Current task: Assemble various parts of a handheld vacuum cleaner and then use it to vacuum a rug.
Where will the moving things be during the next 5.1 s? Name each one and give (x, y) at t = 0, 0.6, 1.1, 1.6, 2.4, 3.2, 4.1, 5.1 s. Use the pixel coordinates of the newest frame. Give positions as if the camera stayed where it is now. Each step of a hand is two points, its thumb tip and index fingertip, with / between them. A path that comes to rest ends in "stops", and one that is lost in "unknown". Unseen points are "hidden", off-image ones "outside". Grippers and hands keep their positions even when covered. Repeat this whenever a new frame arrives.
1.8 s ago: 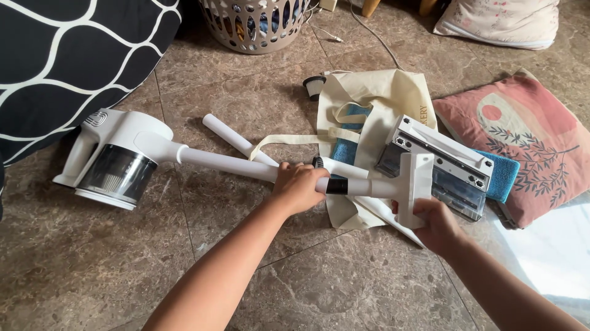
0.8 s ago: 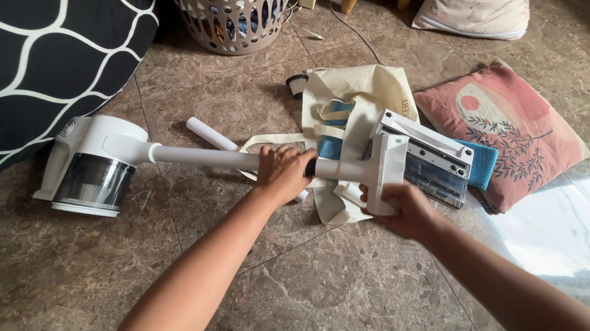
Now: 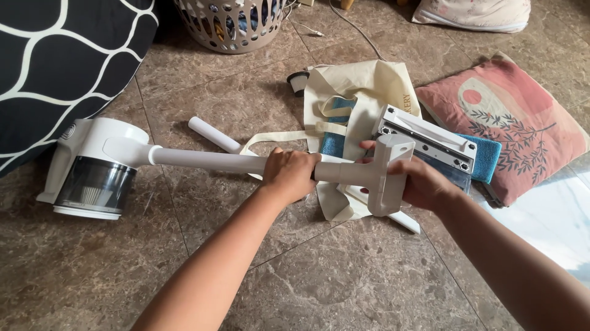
white stick vacuum cleaner: (129, 150) (124, 151) (131, 152) (123, 153) (113, 162) (147, 152) (223, 168) hidden
left hand: (313, 178)/(319, 166) (306, 178)/(313, 171) (316, 187)/(320, 175) (308, 175)/(311, 170) (293, 171)/(294, 172) (220, 139)/(212, 115) (151, 211)/(152, 216) unknown
right hand: (391, 170)/(364, 149) (377, 181)/(375, 160) (380, 176)/(383, 162) (375, 170)/(390, 135) (369, 178)/(388, 129) (407, 109)/(424, 71) (513, 101)/(540, 77) unknown

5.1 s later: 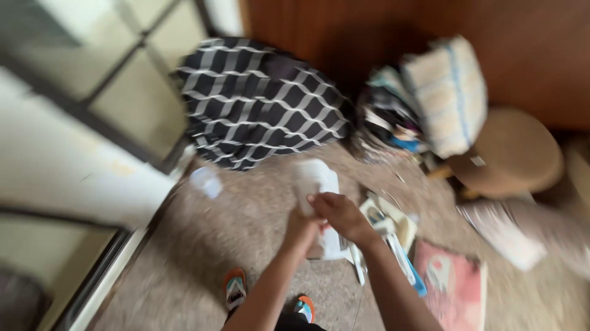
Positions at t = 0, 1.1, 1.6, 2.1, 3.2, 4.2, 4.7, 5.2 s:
white stick vacuum cleaner: (315, 188) outside outside outside outside outside outside outside
left hand: (322, 215)/(321, 208) outside outside outside outside outside outside outside
right hand: (315, 199)/(320, 209) outside outside outside outside outside outside outside

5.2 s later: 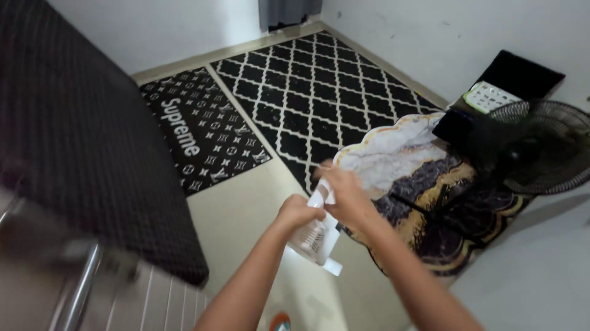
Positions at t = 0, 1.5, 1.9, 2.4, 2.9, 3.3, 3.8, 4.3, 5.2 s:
white stick vacuum cleaner: (315, 232) (284, 111) (276, 113) (260, 111) (243, 104) (241, 91) (240, 87) stops
left hand: (318, 217)/(311, 214) (284, 129)/(293, 134) (286, 119)/(289, 124) (268, 115)/(269, 119) (251, 108)/(251, 113) (247, 100)/(248, 103) (245, 96)/(245, 99) stops
right hand: (327, 197)/(322, 174) (301, 115)/(296, 111) (291, 114)/(288, 108) (274, 109)/(273, 106) (256, 104)/(256, 99) (252, 96)/(253, 88) (250, 92)/(252, 85) stops

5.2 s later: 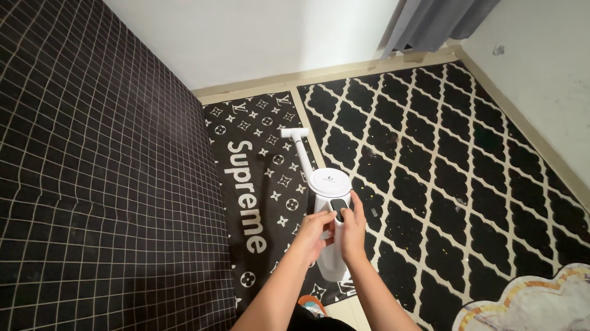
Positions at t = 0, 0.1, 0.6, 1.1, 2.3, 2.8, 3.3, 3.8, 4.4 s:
white stick vacuum cleaner: (329, 193) (330, 193) (331, 192) (323, 215) (284, 193) (315, 230) (323, 229) (311, 213) (310, 212)
left hand: (334, 212)/(331, 223) (335, 213)/(333, 222) (334, 211)/(334, 217) (331, 226)/(336, 230) (306, 196)/(297, 198) (330, 251)/(327, 248) (297, 228)/(302, 232) (291, 194)/(300, 199) (288, 192)/(302, 198)
right hand: (346, 210)/(349, 192) (346, 211)/(349, 192) (341, 210)/(352, 193) (334, 243)/(337, 238) (317, 230)/(321, 228) (337, 247)/(340, 249) (359, 237)/(355, 250) (336, 215)/(331, 227) (332, 222)/(325, 229)

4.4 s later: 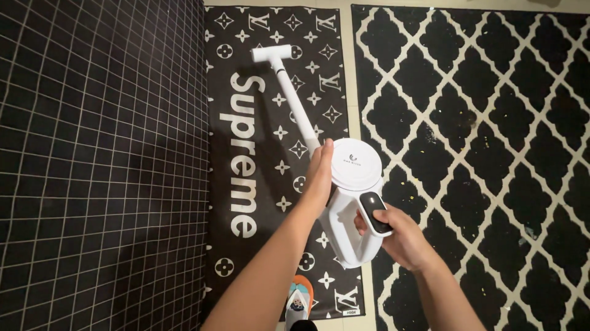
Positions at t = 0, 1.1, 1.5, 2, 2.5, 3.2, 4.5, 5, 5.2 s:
white stick vacuum cleaner: (348, 182) (342, 179) (342, 175) (350, 207) (319, 162) (312, 153) (300, 187) (293, 199) (319, 192)
left hand: (326, 142)/(339, 151) (318, 138)/(332, 148) (311, 138)/(325, 145) (259, 99)/(264, 107) (323, 101)/(320, 102) (335, 128)/(330, 126) (336, 148)/(335, 146) (223, 33)/(212, 40) (222, 22)/(213, 29)
right hand: (379, 213)/(362, 213) (370, 206)/(354, 209) (373, 201)/(362, 209) (406, 234)/(387, 227) unknown

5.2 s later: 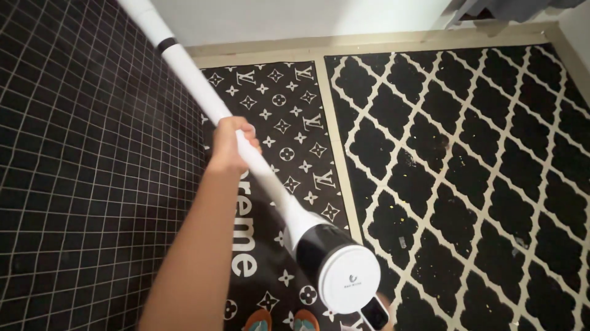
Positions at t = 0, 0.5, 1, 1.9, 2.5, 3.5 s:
white stick vacuum cleaner: (324, 253) (354, 240) (346, 229) (326, 230) (333, 238) (338, 245)
left hand: (247, 124)/(240, 129) (306, 214)/(291, 204) (330, 245)/(319, 237) (335, 244)/(323, 235) (340, 256)/(329, 245) (345, 262)/(342, 260)

